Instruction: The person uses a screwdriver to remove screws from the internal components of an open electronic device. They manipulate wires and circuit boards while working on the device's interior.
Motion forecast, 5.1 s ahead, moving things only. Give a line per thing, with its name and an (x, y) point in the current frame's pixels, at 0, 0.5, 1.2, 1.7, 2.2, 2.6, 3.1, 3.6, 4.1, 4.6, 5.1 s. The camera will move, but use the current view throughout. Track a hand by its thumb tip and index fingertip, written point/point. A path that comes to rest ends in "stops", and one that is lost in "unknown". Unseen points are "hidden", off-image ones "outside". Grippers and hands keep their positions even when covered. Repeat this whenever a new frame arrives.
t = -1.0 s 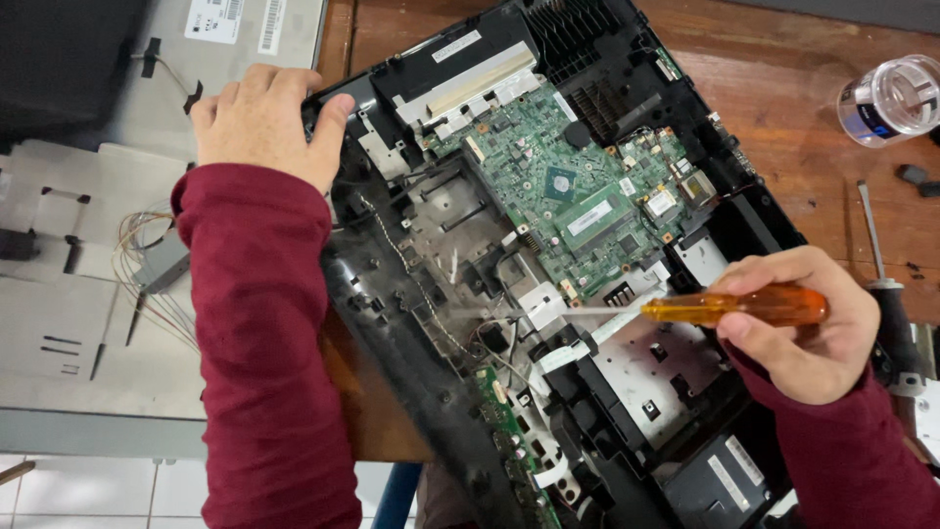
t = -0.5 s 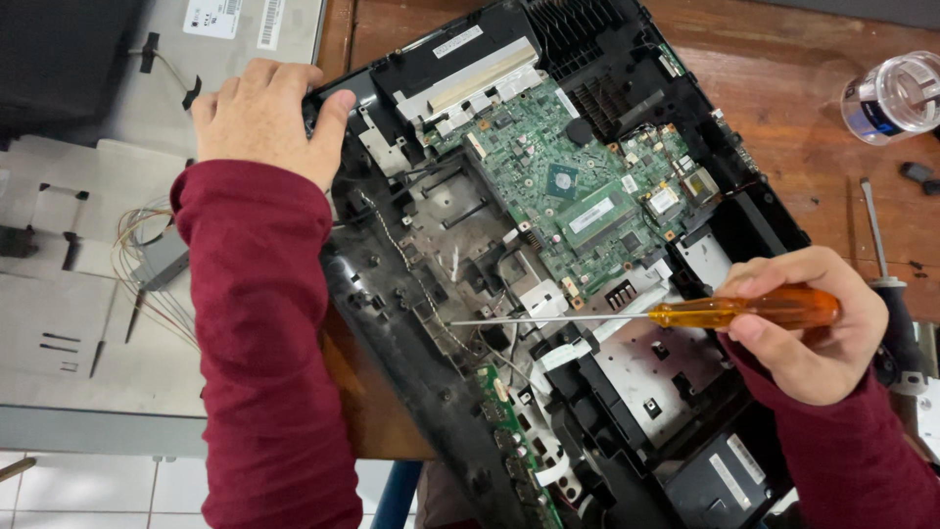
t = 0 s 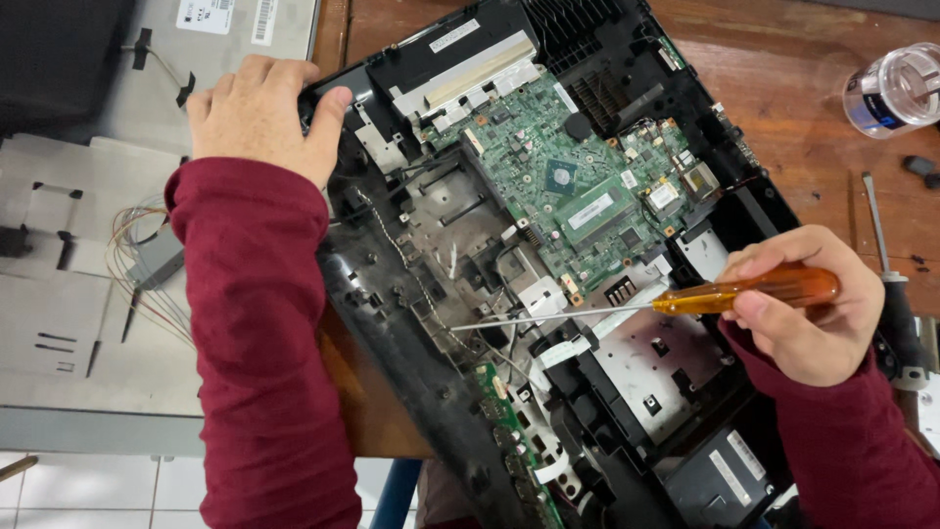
orange-handled screwdriver: (654, 306) (641, 279) (634, 277) (624, 275) (712, 230) (725, 269) (740, 280) (889, 209) (854, 200) (829, 200) (808, 181)
left hand: (343, 91)/(313, 81) (342, 94)/(311, 79) (346, 94)/(315, 81) (345, 95)/(315, 82) (345, 99)/(315, 83) (344, 102)/(316, 84) (344, 104)/(315, 88) (526, 267)/(546, 145) (538, 286)/(539, 154) (557, 276)/(569, 165) (567, 276)/(580, 241)
right hand: (745, 295)/(754, 272) (712, 254)/(718, 248) (707, 250)/(710, 245) (688, 244)/(698, 246) (800, 223)/(802, 222) (808, 241)/(819, 235) (842, 257)/(858, 247) outside outside outside (936, 192)/(932, 182)

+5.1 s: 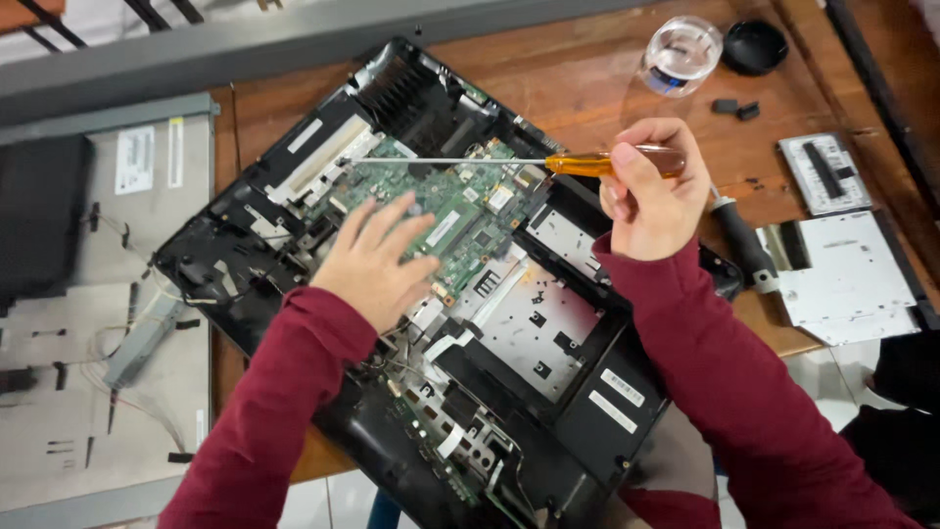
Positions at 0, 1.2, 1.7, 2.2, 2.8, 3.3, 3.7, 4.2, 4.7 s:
orange-handled screwdriver: (545, 162) (719, 263) (708, 278) (704, 281) (698, 273) (703, 269) (708, 267) (722, 261) (794, 307)
left hand: (436, 287)/(432, 256) (282, 228)/(287, 229) (306, 222)/(309, 220) (301, 220)/(321, 219) (339, 207)/(318, 197) (348, 207)/(321, 186) (344, 205)/(316, 191) (220, 272)/(207, 261) (214, 445)/(190, 431)
right hand: (621, 142)/(628, 133) (793, 285)/(783, 279) (778, 292)/(772, 281) (776, 292)/(769, 281) (769, 284)/(764, 273) (774, 280)/(765, 270) (775, 277)/(766, 268) (788, 296)/(781, 273) (890, 333)/(861, 299)

